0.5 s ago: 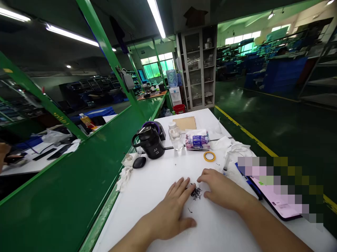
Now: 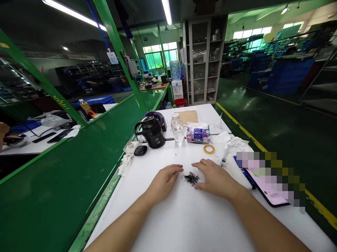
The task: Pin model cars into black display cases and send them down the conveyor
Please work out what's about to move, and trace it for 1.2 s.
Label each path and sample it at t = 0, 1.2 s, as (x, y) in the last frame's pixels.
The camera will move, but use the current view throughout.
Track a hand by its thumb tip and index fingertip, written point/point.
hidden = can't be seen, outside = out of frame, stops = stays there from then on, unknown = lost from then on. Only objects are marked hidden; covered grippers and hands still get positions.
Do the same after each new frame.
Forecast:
pile of small black pins: (191, 178) (184, 176)
left hand: (177, 172)/(184, 171) (173, 180)/(180, 179)
right hand: (198, 183)/(193, 165) (196, 177)/(194, 179)

